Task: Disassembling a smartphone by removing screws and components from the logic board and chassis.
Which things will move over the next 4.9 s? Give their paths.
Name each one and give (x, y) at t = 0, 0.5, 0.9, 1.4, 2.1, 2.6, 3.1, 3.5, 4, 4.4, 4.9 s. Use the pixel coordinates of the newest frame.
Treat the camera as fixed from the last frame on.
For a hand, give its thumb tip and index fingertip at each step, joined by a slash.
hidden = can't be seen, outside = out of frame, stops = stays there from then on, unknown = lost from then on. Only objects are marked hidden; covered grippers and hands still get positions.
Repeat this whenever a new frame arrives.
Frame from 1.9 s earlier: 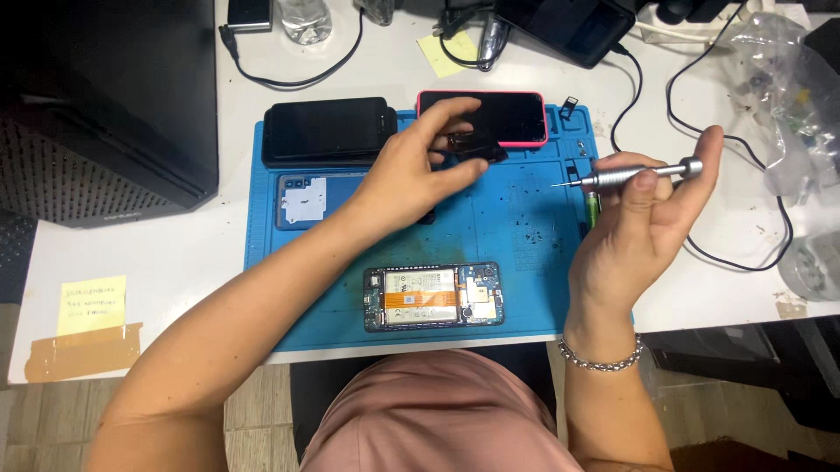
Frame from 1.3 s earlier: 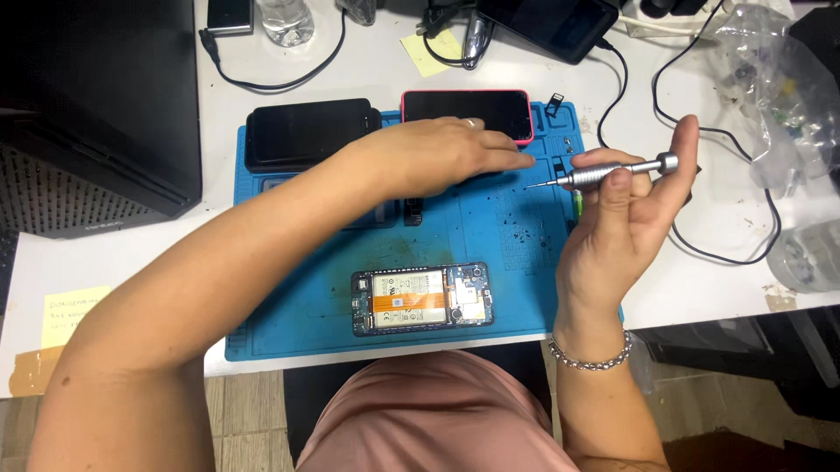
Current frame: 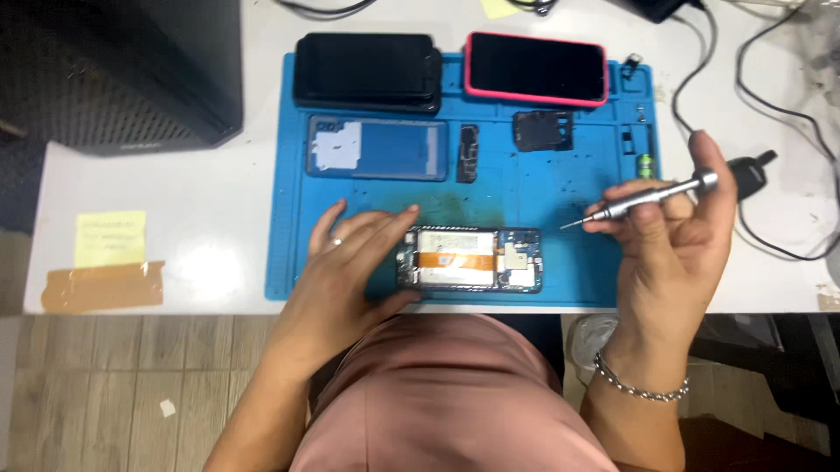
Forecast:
silver precision screwdriver: (643, 199) (605, 225) (608, 225) (616, 234) (632, 238) (644, 239) (634, 241) (629, 246) (624, 248) stops
narrow black speaker cover: (469, 153) (469, 153) (469, 153) (469, 153) (469, 153) (469, 153) (469, 153) (469, 153) (469, 163) (469, 167) (471, 177)
left hand: (417, 297)/(417, 212) (419, 293)/(415, 206) (422, 296)/(425, 197) (431, 303)/(416, 200) (337, 218)/(350, 203) (343, 216)/(352, 200) (392, 210)/(395, 185) (460, 184)/(488, 133) (461, 192)/(472, 144) (457, 187)/(464, 154) (458, 196)/(468, 160)
right hand: (643, 204)/(701, 140) (602, 228)/(665, 175) (606, 226)/(669, 175) (614, 235)/(693, 186) (633, 240)/(723, 205) (644, 241)/(734, 211) (639, 247)/(717, 206) (629, 248)/(711, 209) (623, 249)/(702, 209) (620, 246)/(697, 205) (617, 244)/(692, 204)

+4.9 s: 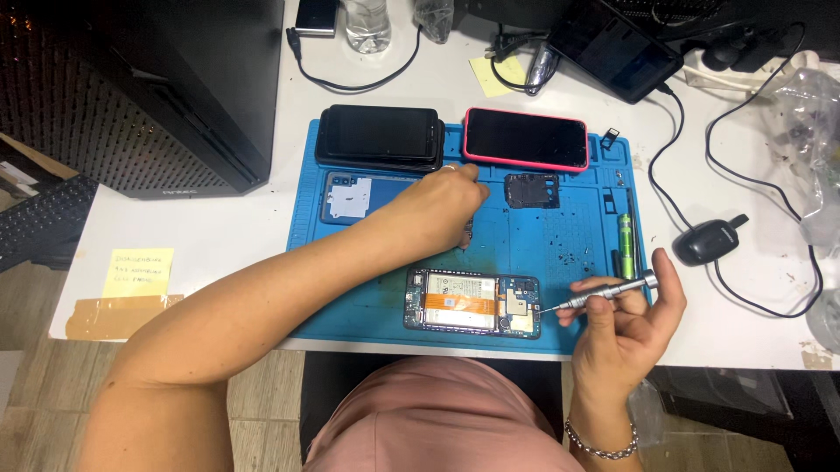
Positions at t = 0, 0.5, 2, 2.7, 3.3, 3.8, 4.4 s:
silver precision screwdriver: (600, 294) (601, 295) (605, 298) (606, 298) (603, 293) (522, 265) (453, 233)
narrow black speaker cover: (467, 228) (458, 242) (415, 299) (413, 302) (416, 301) (419, 298) (416, 294)
left hand: (456, 245)/(466, 213) (447, 276)/(485, 215) (401, 310)/(413, 266) (417, 325)/(418, 271) (418, 324)/(423, 269) (424, 323)/(420, 269) (419, 324)/(404, 291)
right hand: (598, 292)/(664, 258) (598, 295)/(662, 261) (603, 297)/(669, 266) (603, 295)/(671, 266) (601, 290)/(665, 259) (515, 277)/(563, 217) (441, 242)/(459, 189)

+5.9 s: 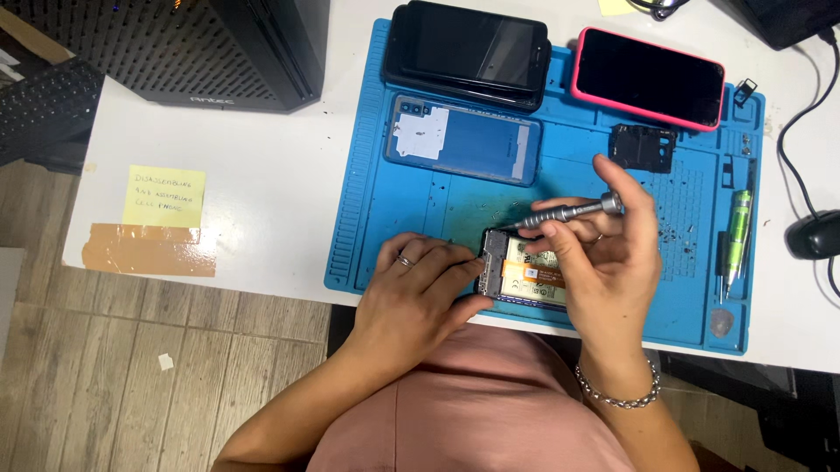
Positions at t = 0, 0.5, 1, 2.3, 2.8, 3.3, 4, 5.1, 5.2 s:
silver precision screwdriver: (564, 214) (606, 219) (601, 232) (728, 223) (709, 216) (707, 218) (705, 200) (564, 232) (560, 230)
left hand: (493, 298)/(478, 267) (494, 298)/(478, 267) (495, 296)/(477, 267) (501, 206)/(503, 215) (514, 298)/(512, 237) (502, 306)/(494, 232) (502, 308)/(486, 226) stops
right hand: (546, 224)/(597, 163) (587, 224)/(656, 170) (581, 236)/(620, 193) (717, 220)/(793, 190) (694, 212)/(767, 180) (685, 215)/(762, 182) (693, 198)/(765, 165) (553, 241)/(602, 208) (550, 236)/(595, 203)

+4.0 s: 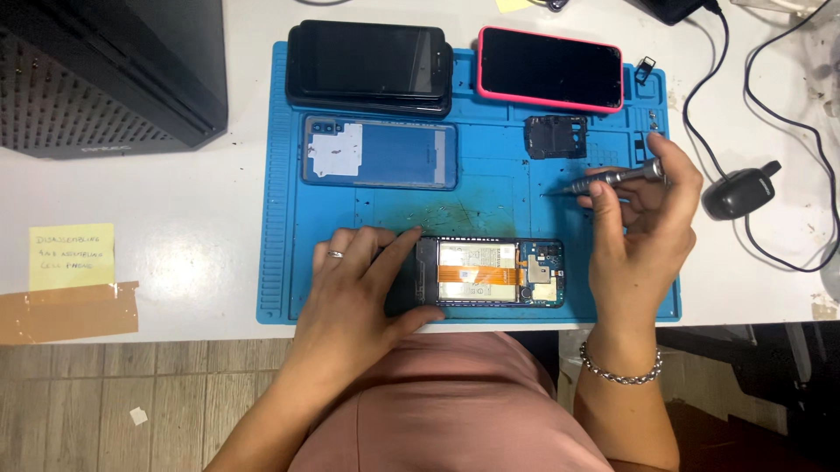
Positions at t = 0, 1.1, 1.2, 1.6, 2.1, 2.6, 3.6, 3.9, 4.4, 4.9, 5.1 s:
silver precision screwdriver: (609, 180) (481, 231) (477, 229) (476, 228) (477, 227) (464, 225) (450, 226) (437, 219) (424, 221) stops
right hand: (600, 179)/(653, 141) (473, 241)/(510, 203) (469, 236)/(504, 199) (467, 237)/(504, 200) (470, 237)/(506, 197) (455, 234)/(487, 185) (451, 239)/(473, 175) (424, 232)/(441, 174) (425, 235)/(430, 174) (417, 232)/(438, 176) (415, 233)/(435, 177)

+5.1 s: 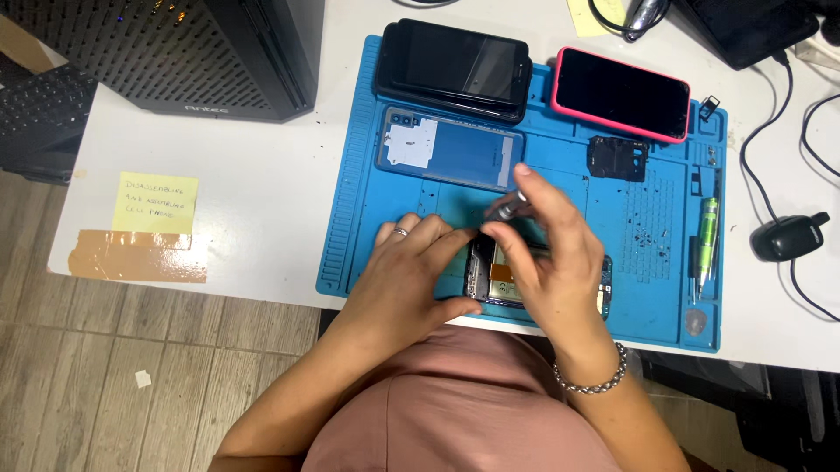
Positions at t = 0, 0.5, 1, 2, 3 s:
right hand: (486, 224)/(521, 173) (506, 229)/(526, 171) (503, 225)/(543, 174) (500, 237)/(537, 175) (482, 234)/(525, 184)

